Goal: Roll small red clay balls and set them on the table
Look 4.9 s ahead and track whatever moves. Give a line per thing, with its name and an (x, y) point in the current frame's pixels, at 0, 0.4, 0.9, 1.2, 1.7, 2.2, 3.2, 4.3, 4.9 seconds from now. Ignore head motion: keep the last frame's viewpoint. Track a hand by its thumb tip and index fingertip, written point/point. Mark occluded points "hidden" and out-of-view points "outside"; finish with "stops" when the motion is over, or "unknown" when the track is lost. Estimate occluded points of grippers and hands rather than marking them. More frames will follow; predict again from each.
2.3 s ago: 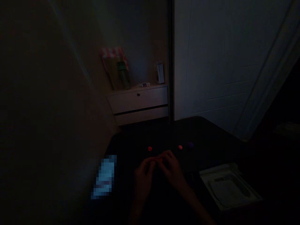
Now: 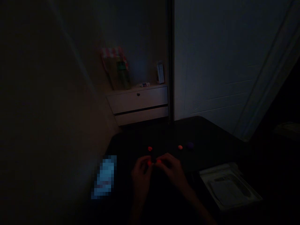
small red clay piece: (150, 164) (151, 163) (152, 163) (154, 162) (152, 165) (152, 163) (151, 162) (152, 163) (144, 160)
small red clay piece: (158, 161) (158, 156) (158, 158) stops
left hand: (153, 164)/(149, 158) (154, 163)/(151, 160) (155, 163)/(155, 160) (154, 161)/(156, 159) (157, 162)/(153, 163) (153, 160)/(154, 165) (150, 159)/(153, 159) (156, 162)/(153, 163) (143, 157)/(148, 157)
right hand: (156, 161)/(156, 162) (158, 158)/(155, 156) (159, 157)/(158, 159) (160, 155)/(159, 153) stops

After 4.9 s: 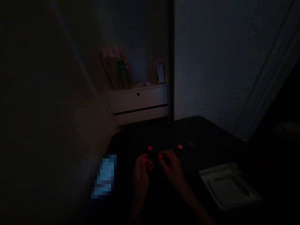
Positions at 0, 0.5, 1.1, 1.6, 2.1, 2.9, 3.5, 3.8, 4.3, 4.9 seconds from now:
small red clay piece: (144, 160) (151, 164) (149, 160) (152, 161) stops
left hand: (143, 156)/(148, 156) (156, 160)/(152, 165) (147, 157)/(152, 161) (155, 161)/(154, 158) (155, 160)/(154, 159) stops
right hand: (160, 156)/(158, 155) (161, 155)/(158, 154) (161, 155)/(158, 153) (164, 153)/(160, 159) (163, 154)/(159, 152) (156, 157)/(160, 162) (158, 158)/(159, 157) (160, 157)/(157, 155) (164, 152)/(158, 151) (159, 157)/(159, 162)

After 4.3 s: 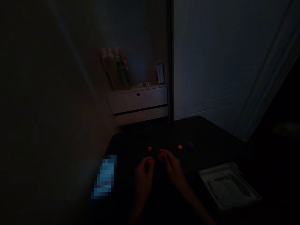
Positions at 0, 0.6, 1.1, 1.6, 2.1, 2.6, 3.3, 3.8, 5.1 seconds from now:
right hand: (164, 153)/(158, 151) (159, 157)/(159, 163) (159, 159)/(159, 157) (165, 153)/(159, 151) (159, 157)/(159, 157) (162, 155)/(158, 161) (160, 156)/(158, 153) (158, 158)/(157, 156) (160, 156)/(156, 153)

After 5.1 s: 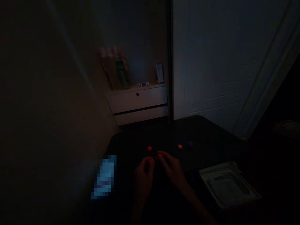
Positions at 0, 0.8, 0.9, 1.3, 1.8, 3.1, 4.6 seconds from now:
small red clay piece: (159, 155) (160, 156) (159, 157) (159, 156) (160, 156) (156, 158) (155, 160)
right hand: (159, 156)/(156, 153) (159, 156)/(158, 157) (161, 155)/(157, 156) (160, 157)/(157, 151) (159, 157)/(158, 153) (158, 159)/(153, 155) (156, 161)/(152, 157)

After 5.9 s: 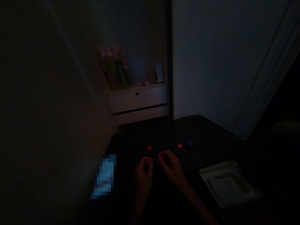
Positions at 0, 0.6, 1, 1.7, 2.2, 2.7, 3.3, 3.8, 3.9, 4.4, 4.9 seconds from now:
left hand: (151, 160)/(152, 161) (153, 160)/(154, 160) (155, 162)/(153, 158) (153, 160)/(152, 159) (156, 160)/(150, 163) (153, 159)/(152, 160) (146, 157)/(148, 157) (152, 159)/(153, 162) (152, 159)/(153, 160) (151, 158)/(153, 162) (153, 160)/(154, 160)
right hand: (159, 158)/(157, 157) (156, 160)/(153, 161) (158, 158)/(156, 159) (155, 163)/(150, 160) (157, 161)/(153, 157) (156, 160)/(154, 156) (157, 158)/(155, 156) (160, 156)/(156, 160) (159, 156)/(156, 156) (159, 156)/(155, 154) (156, 159)/(157, 160)

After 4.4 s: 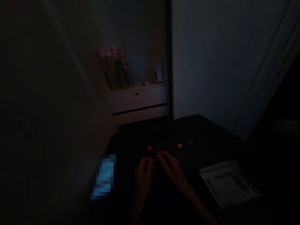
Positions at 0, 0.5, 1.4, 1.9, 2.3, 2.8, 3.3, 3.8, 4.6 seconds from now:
left hand: (151, 158)/(153, 162) (153, 160)/(154, 160) (148, 158)/(148, 156) (149, 159)/(149, 156) (149, 159)/(150, 156) (152, 158)/(153, 160) (151, 158)/(152, 167) (151, 159)/(152, 158) (155, 161)/(153, 160)
right hand: (159, 156)/(155, 154) (156, 159)/(157, 160) (158, 157)/(156, 156) (158, 157)/(155, 153) (156, 158)/(158, 162) (161, 154)/(157, 152) (162, 154)/(159, 160) (163, 152)/(159, 151) (160, 155)/(158, 154)

